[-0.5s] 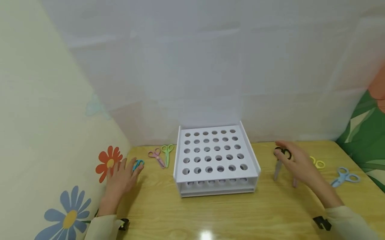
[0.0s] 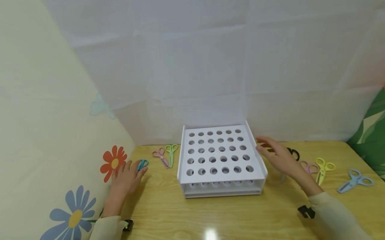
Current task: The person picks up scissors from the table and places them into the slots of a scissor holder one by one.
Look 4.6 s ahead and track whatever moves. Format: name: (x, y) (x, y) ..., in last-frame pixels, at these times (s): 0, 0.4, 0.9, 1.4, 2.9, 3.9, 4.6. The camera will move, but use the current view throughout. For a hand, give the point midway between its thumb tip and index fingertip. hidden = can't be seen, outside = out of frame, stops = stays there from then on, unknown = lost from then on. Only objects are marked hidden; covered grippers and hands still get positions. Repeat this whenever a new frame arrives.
teal-handled scissors: (141, 166) (141, 166) (141, 166) (141, 166) (143, 167) (136, 160) (143, 157)
left hand: (137, 164) (138, 164) (137, 159) (134, 164) (138, 162) (133, 154) (140, 149)

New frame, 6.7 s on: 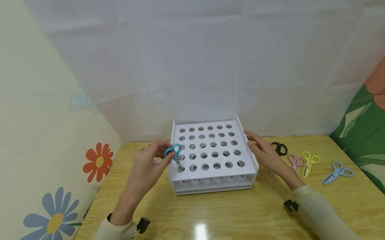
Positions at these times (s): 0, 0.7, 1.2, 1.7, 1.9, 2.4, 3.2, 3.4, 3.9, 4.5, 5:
teal-handled scissors: (176, 155) (183, 162) (182, 163) (180, 163) (181, 163) (183, 165) stops
left hand: (167, 152) (177, 162) (174, 163) (172, 162) (172, 163) (174, 165) (171, 160) (166, 156) (156, 151) (154, 152) (151, 153)

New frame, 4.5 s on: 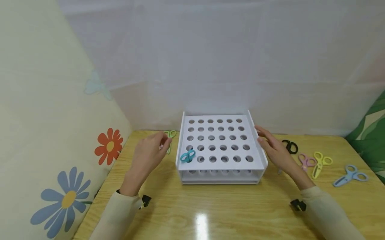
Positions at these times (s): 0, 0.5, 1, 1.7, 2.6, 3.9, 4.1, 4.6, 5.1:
pink scissors: (158, 140) (158, 140) (158, 140) (164, 144) (158, 140) (156, 141) (154, 139) (156, 124) (160, 120)
left hand: (163, 142) (159, 143) (156, 145) (151, 145) (147, 148) (147, 142) (146, 138) (147, 123) (150, 118)

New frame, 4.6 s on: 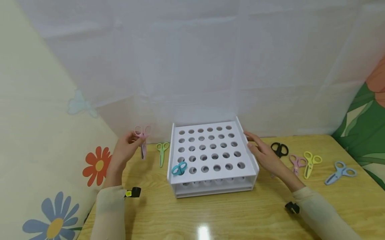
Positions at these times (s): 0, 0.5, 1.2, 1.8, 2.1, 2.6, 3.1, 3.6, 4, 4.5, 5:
pink scissors: (143, 138) (146, 134) (152, 135) (159, 136) (164, 134) (178, 137) (178, 138) (180, 143) (181, 147) (180, 151) (180, 152)
left hand: (137, 137) (139, 132) (145, 128) (152, 131) (154, 130) (167, 132) (168, 133) (171, 139) (173, 144) (170, 148) (172, 150)

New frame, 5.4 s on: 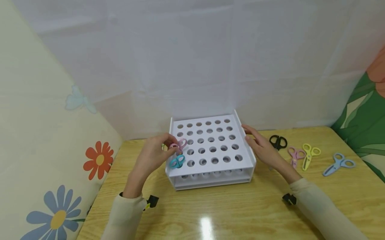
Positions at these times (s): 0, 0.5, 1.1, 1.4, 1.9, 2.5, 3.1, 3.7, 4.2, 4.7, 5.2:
left hand: (171, 147) (169, 147) (169, 149) (170, 149) (166, 138) (159, 133) (153, 128) (154, 130) (150, 137) (151, 139) (149, 141)

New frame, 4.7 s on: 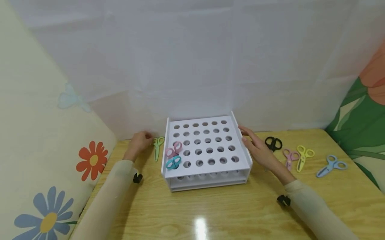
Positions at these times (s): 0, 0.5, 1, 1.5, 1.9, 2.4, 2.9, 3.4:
light green scissors: (158, 146) (157, 146) (155, 147) (152, 149) (148, 150) (147, 148) (146, 139) (145, 133)
left hand: (147, 139) (145, 141) (143, 141) (141, 141) (139, 140) (139, 135) (141, 127) (143, 119)

